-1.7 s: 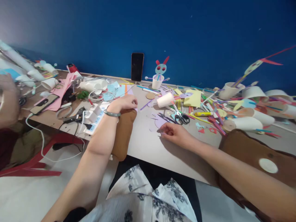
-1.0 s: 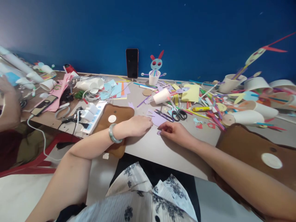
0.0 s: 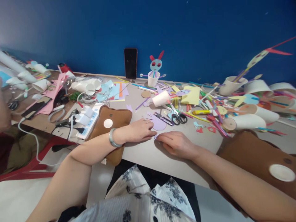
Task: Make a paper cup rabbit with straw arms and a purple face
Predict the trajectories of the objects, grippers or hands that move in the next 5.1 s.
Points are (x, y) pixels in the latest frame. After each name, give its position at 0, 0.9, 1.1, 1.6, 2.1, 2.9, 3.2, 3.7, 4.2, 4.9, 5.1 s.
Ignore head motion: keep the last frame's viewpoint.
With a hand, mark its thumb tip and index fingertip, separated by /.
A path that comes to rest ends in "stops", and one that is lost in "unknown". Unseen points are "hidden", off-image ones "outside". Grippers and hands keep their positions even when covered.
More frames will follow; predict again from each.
yellow glue stick: (200, 112) (200, 112) (200, 112) (202, 112) (189, 112) (167, 128) (166, 129) (163, 130) (165, 127) (163, 129) (166, 127)
left hand: (153, 137)/(155, 135) (151, 141)/(156, 138) (151, 146)/(156, 141) (151, 148)/(157, 139) (153, 152)/(159, 138) (154, 154)/(157, 137) (155, 156)/(156, 138) (156, 158)/(157, 139) (156, 159)/(158, 138) stops
right hand: (161, 142)/(156, 141) (194, 108)/(194, 109) (190, 112)/(188, 111) (204, 113)/(200, 110) (186, 112)/(189, 114) (164, 132)/(164, 131) (164, 133)/(163, 132) (163, 133)/(161, 132) (163, 131)/(163, 131) (162, 134)/(163, 134) (165, 131)/(165, 131)

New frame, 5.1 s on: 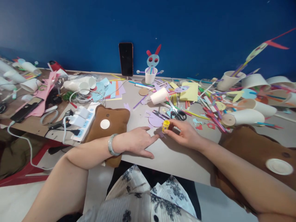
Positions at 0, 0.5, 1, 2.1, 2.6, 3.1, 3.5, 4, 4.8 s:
yellow glue stick: (166, 126) (164, 130) (165, 129) (167, 133) (172, 130) (168, 132) (167, 132) (167, 132) (168, 130)
right hand: (164, 130)/(164, 129) (165, 134)/(162, 132) (164, 134)/(164, 133) (165, 135)/(163, 134) (168, 133)/(167, 131) (164, 135)/(163, 135) (164, 135)/(163, 135) (164, 135)/(163, 135) (164, 133)/(164, 132)

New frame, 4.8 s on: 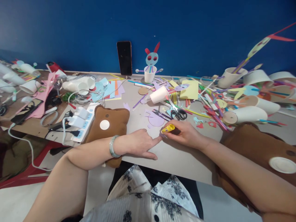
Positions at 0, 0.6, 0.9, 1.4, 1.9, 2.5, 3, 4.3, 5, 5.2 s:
yellow glue stick: (168, 129) (165, 135) (170, 127) (167, 132) (177, 120) (173, 125) (171, 129) (173, 128) (177, 127) (178, 133)
small purple paper oval: (162, 135) (162, 135) (162, 135) (162, 135) (165, 123) (158, 125) (157, 127) (156, 124) (158, 116) (168, 113)
left hand: (158, 159)/(160, 138) (157, 159)/(159, 139) (157, 160)/(160, 137) (157, 160)/(159, 139) (156, 159)/(159, 137) (159, 127)/(154, 127) (161, 129)/(155, 129) (159, 126)/(153, 126) (159, 116)/(152, 117) (166, 111)/(158, 113)
right hand: (164, 132)/(165, 131) (163, 137)/(162, 138) (168, 130)/(166, 128) (166, 134)/(163, 133) (172, 123)/(173, 118) (168, 127)/(169, 121) (167, 131)/(167, 126) (168, 130)/(167, 126) (169, 128)/(166, 114) (170, 123)/(170, 116)

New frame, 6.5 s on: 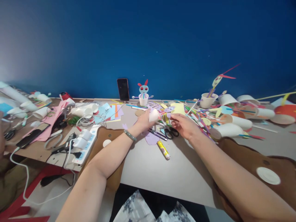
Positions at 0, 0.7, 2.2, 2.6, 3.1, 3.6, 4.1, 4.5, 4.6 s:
paper cup rabbit with purple face and yellow ears: (154, 115) (154, 110) (155, 123) (155, 123) (155, 123) (153, 123) stops
small purple paper oval: (169, 115) (166, 117) (175, 119) (177, 114) (176, 111) (174, 117) stops
left hand: (159, 123)/(155, 112) (158, 117)/(149, 102) (158, 124)/(160, 112) (158, 125)/(160, 113) (158, 124)/(159, 113) (157, 121)/(158, 112) (155, 120)/(157, 114) (155, 121)/(159, 114) (155, 121)/(159, 114)
right hand: (168, 114)/(172, 116) (169, 116)/(169, 118) (178, 122)/(174, 125) (180, 116)/(179, 116) (179, 109)/(182, 113) (178, 121)/(175, 122) (175, 122)/(173, 122) (175, 122)/(171, 124) (175, 122)/(171, 124)

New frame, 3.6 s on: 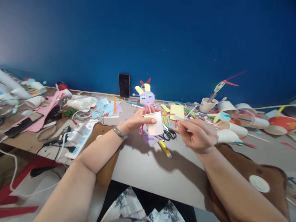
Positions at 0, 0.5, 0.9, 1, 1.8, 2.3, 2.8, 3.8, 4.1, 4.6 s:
small purple paper oval: (177, 118) (176, 117) (175, 117) (175, 117) (174, 117) (173, 116) (174, 116) (168, 119) stops
right hand: (180, 122)/(177, 123) (176, 123)/(175, 124) (176, 123)/(172, 125) (176, 123)/(172, 125) (176, 122)/(172, 121) (177, 120)/(173, 117) (176, 121)/(173, 118) (170, 116)/(169, 119) stops

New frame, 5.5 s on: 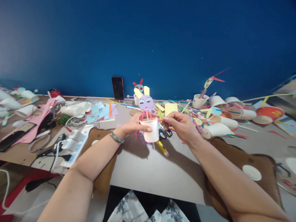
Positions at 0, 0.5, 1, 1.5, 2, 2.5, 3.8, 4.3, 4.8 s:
paper cup rabbit with purple face and yellow ears: (150, 128) (149, 126) (149, 128) (149, 127) (140, 116) (140, 119) (140, 122) (140, 120) (140, 119)
small purple paper oval: (163, 120) (165, 117) (163, 120) (161, 121) hidden hidden (148, 133) (148, 127) (156, 130)
left hand: (154, 131)/(156, 119) (152, 127)/(155, 116) (153, 130)/(156, 118) (153, 130)/(156, 117) (147, 117)/(144, 110) (145, 119)/(141, 108) (146, 121)/(142, 116) unknown
right hand: (162, 117)/(165, 122) (164, 116)/(162, 119) (163, 118)/(164, 120) (161, 117)/(165, 120) (157, 121)/(158, 121) (145, 142)/(144, 139) (149, 136)/(149, 136) (148, 130)/(150, 126) (158, 132)/(157, 135)

